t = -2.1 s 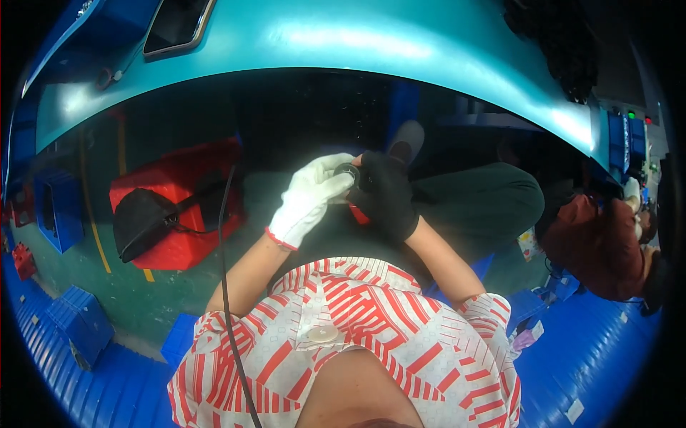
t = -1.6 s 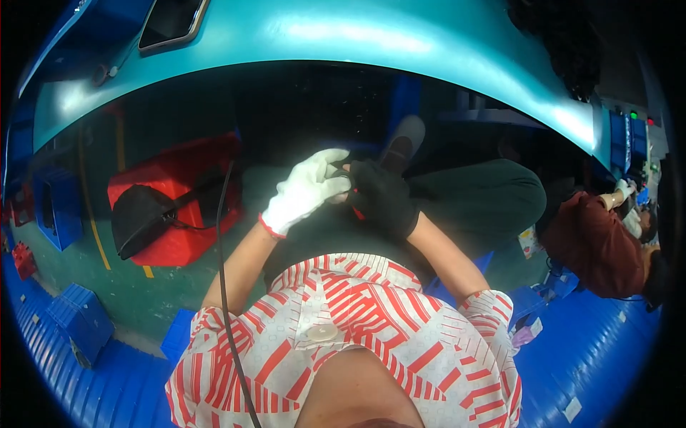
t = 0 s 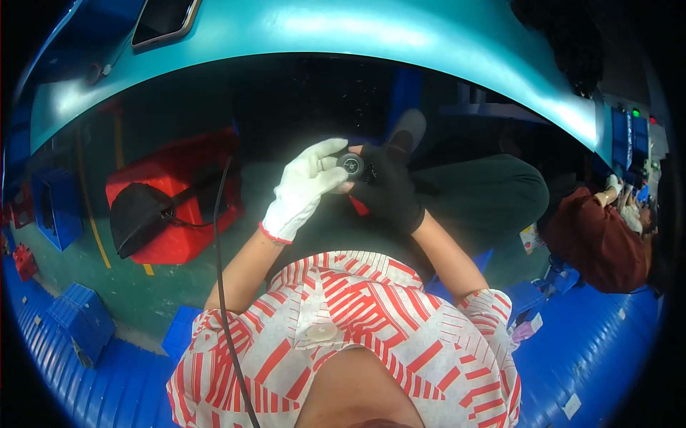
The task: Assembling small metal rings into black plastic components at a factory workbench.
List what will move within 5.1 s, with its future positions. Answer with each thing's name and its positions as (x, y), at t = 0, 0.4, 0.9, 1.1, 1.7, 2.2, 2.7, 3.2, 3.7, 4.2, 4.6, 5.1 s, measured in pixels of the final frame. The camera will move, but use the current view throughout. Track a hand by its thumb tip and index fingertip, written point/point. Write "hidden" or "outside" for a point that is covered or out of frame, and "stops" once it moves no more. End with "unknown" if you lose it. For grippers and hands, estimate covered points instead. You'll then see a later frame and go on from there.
black plastic ring: hidden hidden hidden hidden hidden hidden outside (417, 151) (369, 193) (364, 208) (354, 204) (338, 205)
left hand: (343, 169)/(344, 142) (343, 171)/(344, 145) (341, 178)/(344, 148) (342, 179)/(344, 148) (341, 175)/(344, 152) (323, 148)/(320, 142) (347, 147)/(346, 137) (365, 167)/(359, 129) (368, 211)/(366, 163) (355, 211)/(359, 188) (346, 208)/(352, 186) (330, 208)/(336, 186)
right hand: (347, 182)/(355, 149) (357, 171)/(351, 155) (353, 186)/(353, 152) (354, 187)/(353, 155) (356, 170)/(346, 162) (372, 132)/(377, 108) (509, 18)/(514, 10) (442, 153)/(417, 148) (383, 203)/(379, 185) (364, 228)/(385, 191) (357, 224)/(368, 192) (345, 222)/(349, 192)

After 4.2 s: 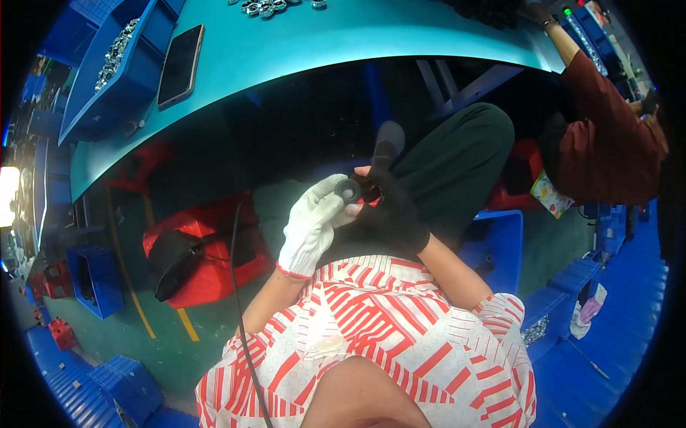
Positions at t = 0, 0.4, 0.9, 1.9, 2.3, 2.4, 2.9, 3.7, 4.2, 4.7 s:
black plastic ring: (347, 192) (341, 194) (331, 202) (322, 189) (325, 169) (322, 164) (323, 146) (324, 169) hidden hidden
small shiny metal ring: (318, 3) (318, 3) (318, 3) (318, 3) (324, 2) (322, 7) (338, 19) (326, 166) hidden hidden
left hand: (339, 194)/(341, 180) (332, 196)/(335, 180) (322, 203)/(326, 188) (313, 191)/(316, 179) (316, 171)/(317, 159) (315, 165)/(317, 155) (311, 146)/(320, 140) (333, 175)/(325, 157) (332, 198)/(326, 177) (337, 190)/(336, 183)
right hand: (352, 209)/(359, 172) (349, 212)/(349, 180) (342, 216)/(337, 189) (341, 136)/(339, 118) (332, 12)/(325, 1) (329, 12)/outside (345, 20)/(344, 12) (342, 175)/(334, 159) (332, 194)/(329, 186) (338, 194)/(336, 188)

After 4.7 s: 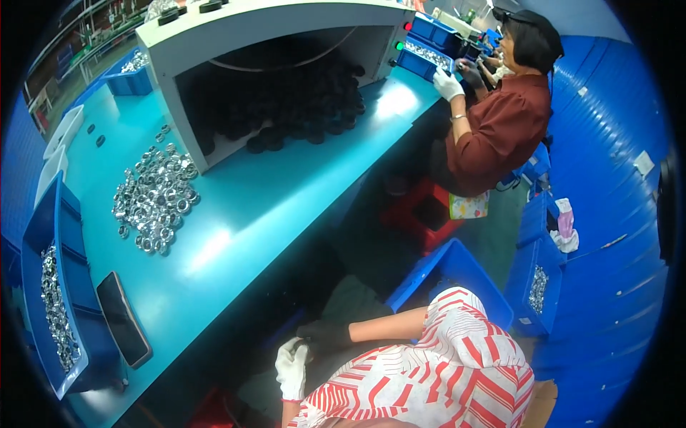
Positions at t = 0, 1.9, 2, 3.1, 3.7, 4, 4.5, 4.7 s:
left hand: (306, 346)/(301, 339) (307, 337)/(310, 343) (308, 335)/(311, 341) (293, 338)/(298, 344) (303, 346)/(302, 348) (287, 330)/(292, 332) (290, 346)/(291, 340) (293, 345)/(291, 340)
right hand: (309, 347)/(304, 343) (314, 335)/(310, 333) (317, 341)/(308, 334) (302, 343)/(296, 335) (307, 355)/(300, 347) (303, 334)/(300, 328) (303, 349)/(284, 336) (302, 351)/(286, 335)

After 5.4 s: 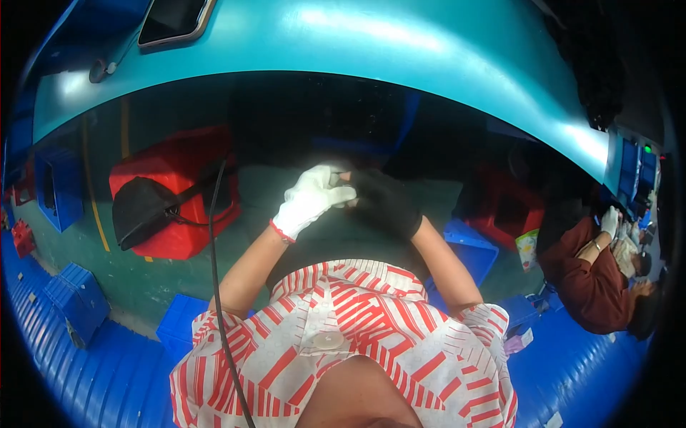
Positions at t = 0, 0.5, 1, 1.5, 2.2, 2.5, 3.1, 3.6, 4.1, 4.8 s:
black plastic ring: (343, 186) (356, 176) (359, 170) (353, 181) (350, 182) (353, 179) (349, 183) (348, 180) (359, 160) hidden
small shiny metal ring: (350, 179) (356, 176) (360, 170) (354, 181) (352, 182) (354, 180) (352, 181) (349, 181) (358, 159) hidden
left hand: (353, 191)/(351, 176) (358, 176)/(354, 160) (366, 178)/(361, 167) (358, 186)/(352, 168) (351, 183)/(345, 162) (340, 175)/(343, 164) (335, 172)/(347, 164) (333, 173)/(349, 171) (328, 167)/(338, 166) (332, 152)/(338, 154)
right hand: (351, 204)/(349, 177) (351, 192)/(359, 165) (363, 185)/(367, 157) (356, 192)/(359, 168) (349, 197)/(353, 170) (349, 197)/(354, 167) (357, 192)/(353, 171) (364, 174)/(353, 166) (366, 157)/(362, 156) (340, 177)/(336, 161)

